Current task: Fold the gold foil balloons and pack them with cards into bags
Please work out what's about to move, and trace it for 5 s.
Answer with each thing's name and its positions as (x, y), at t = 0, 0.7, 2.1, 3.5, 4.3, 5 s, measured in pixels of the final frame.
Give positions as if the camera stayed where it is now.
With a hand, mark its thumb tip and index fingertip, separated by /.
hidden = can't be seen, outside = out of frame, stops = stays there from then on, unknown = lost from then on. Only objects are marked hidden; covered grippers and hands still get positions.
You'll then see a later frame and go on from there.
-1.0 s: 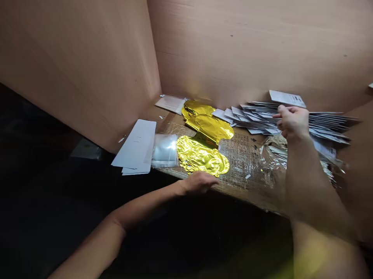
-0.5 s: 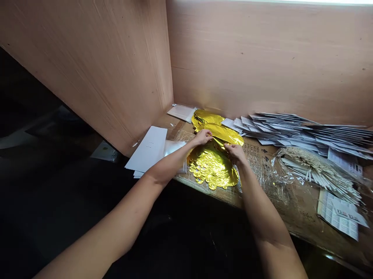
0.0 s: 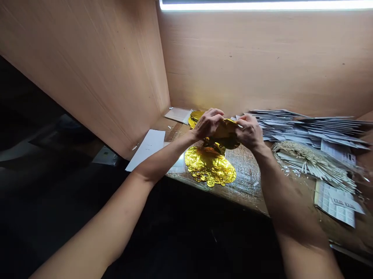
gold foil balloon: (224, 133) (230, 184) (226, 209) (210, 201) (215, 194) (206, 195)
white printed folding card: (147, 149) (147, 149) (147, 149) (147, 149) (140, 145) (195, 178)
left hand: (220, 122)/(221, 125) (213, 196)/(218, 196) (226, 202)/(225, 201) (165, 163)/(161, 160) (131, 146)/(134, 149) (184, 171)/(193, 180)
right hand: (233, 129)/(234, 125) (232, 206)/(224, 202) (228, 205)/(226, 199) (216, 203)/(215, 199) (219, 195)/(218, 191) (210, 188)/(211, 194)

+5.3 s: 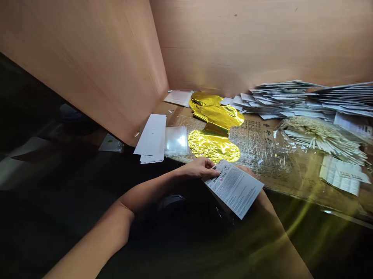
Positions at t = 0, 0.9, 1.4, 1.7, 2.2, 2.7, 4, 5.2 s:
white printed folding card: (234, 188) (227, 169) (224, 158) (222, 162) (221, 174) (217, 166) (220, 149) (220, 203)
clear plastic bag: (176, 140) (176, 140) (176, 140) (176, 140) (176, 140) (173, 134) (198, 142) (219, 159)
left hand: (221, 174)/(214, 175) (235, 155)/(227, 152) (227, 146)/(226, 146) (225, 150)/(218, 146) (167, 140)/(157, 137) (167, 127)/(163, 133) (213, 153)/(210, 157) (222, 150)/(216, 157)
right hand: (222, 176)/(231, 180) (312, 133)/(315, 140) (254, 157)/(257, 167) (241, 151)/(236, 162) (225, 169)/(223, 164) (221, 163)/(218, 157) (225, 146)/(223, 143) (226, 192)/(217, 190)

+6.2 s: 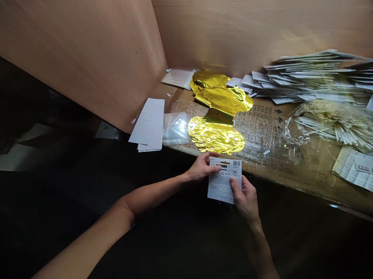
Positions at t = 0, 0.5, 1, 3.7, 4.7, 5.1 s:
white printed folding card: (224, 180) (234, 169) (257, 173) (259, 155) (349, 62) hidden
clear plastic bag: (223, 163) (233, 166) (254, 172) (258, 155) (346, 66) hidden
left hand: (225, 166)/(220, 156) (237, 169)/(235, 164) (256, 190)/(255, 180) (245, 163)/(249, 168) (230, 172)/(237, 175) (207, 119)/(207, 114)
right hand: (231, 176)/(228, 175) (238, 183)/(237, 187) (261, 187)/(255, 192) (288, 199)/(288, 198) (360, 60)/(356, 75) (235, 109)/(244, 116)

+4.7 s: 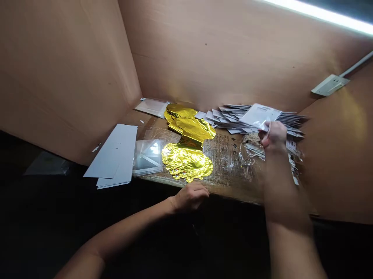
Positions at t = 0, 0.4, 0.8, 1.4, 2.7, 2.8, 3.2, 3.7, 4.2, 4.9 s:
gold foil balloon: (194, 129) (193, 133) (197, 131) (223, 143) (211, 176) (212, 173) (218, 179) (213, 174) (207, 187) (203, 189)
left hand: (204, 199)/(210, 202) (181, 147)/(181, 143) (187, 134)/(182, 132) (218, 134)/(219, 122) (200, 192)/(199, 189) (202, 181)/(197, 181) (203, 193)/(212, 187) (211, 170)/(210, 170) (209, 188)/(205, 189) (198, 198)/(201, 187)
right hand: (264, 117)/(265, 124) (203, 139)/(211, 144) (202, 135)/(207, 141) (234, 134)/(236, 134) (217, 195)/(212, 194) (218, 186)/(216, 188) (223, 186)/(222, 190) (222, 180)/(219, 182) (213, 193)/(212, 189) (209, 192)/(205, 182)

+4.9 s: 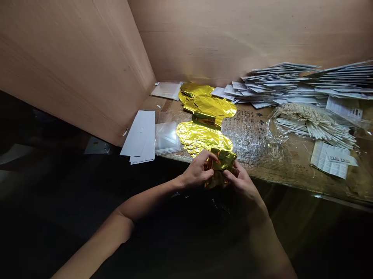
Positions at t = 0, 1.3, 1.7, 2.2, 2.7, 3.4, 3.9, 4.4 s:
gold foil balloon: (221, 166) (211, 170) (207, 165) (190, 163) hidden hidden hidden hidden
white printed folding card: (136, 133) (136, 133) (136, 129) (181, 144) (216, 185) (221, 157) (212, 149) (206, 151)
thin white straw: hidden hidden hidden hidden hidden hidden (265, 144) (258, 151)
left hand: (215, 173)/(217, 163) (155, 140)/(149, 135) (130, 134)/(129, 136) (168, 148)/(186, 152) (205, 166)/(202, 169) (222, 149)/(219, 144) (212, 142)/(211, 139) (204, 143)/(204, 140)
right hand: (226, 167)/(223, 159) (214, 166)/(212, 164) (208, 163)/(208, 161) (191, 156)/(194, 161) (208, 175)/(210, 176) (287, 123)/(280, 130) (259, 143)/(265, 151) (221, 152)/(228, 163)

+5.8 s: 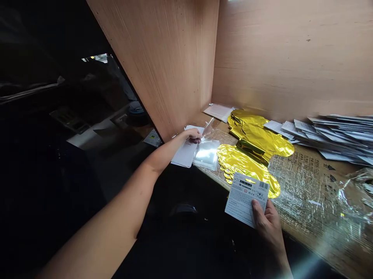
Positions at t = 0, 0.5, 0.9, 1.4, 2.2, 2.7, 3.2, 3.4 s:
white printed folding card: (247, 200) (235, 219) (249, 235) (255, 232) (246, 226) (250, 227) (273, 216) (282, 219)
clear plastic bag: (206, 129) (232, 163) (251, 185) (254, 191) (252, 190) (257, 192) (269, 211) (277, 215)
left hand: (205, 133)/(200, 134) (235, 163)/(231, 162) (260, 192)/(249, 191) (254, 194)/(256, 197) (250, 199)/(245, 194) (258, 204)/(256, 201) (278, 221)/(273, 222) (279, 228)/(271, 210)
right hand: (253, 198)/(252, 190) (245, 210)/(236, 197) (259, 227)/(249, 218) (263, 227)/(261, 220) (254, 226)/(264, 214) (258, 224)/(270, 211) (271, 231)/(262, 241) (281, 237)/(269, 243)

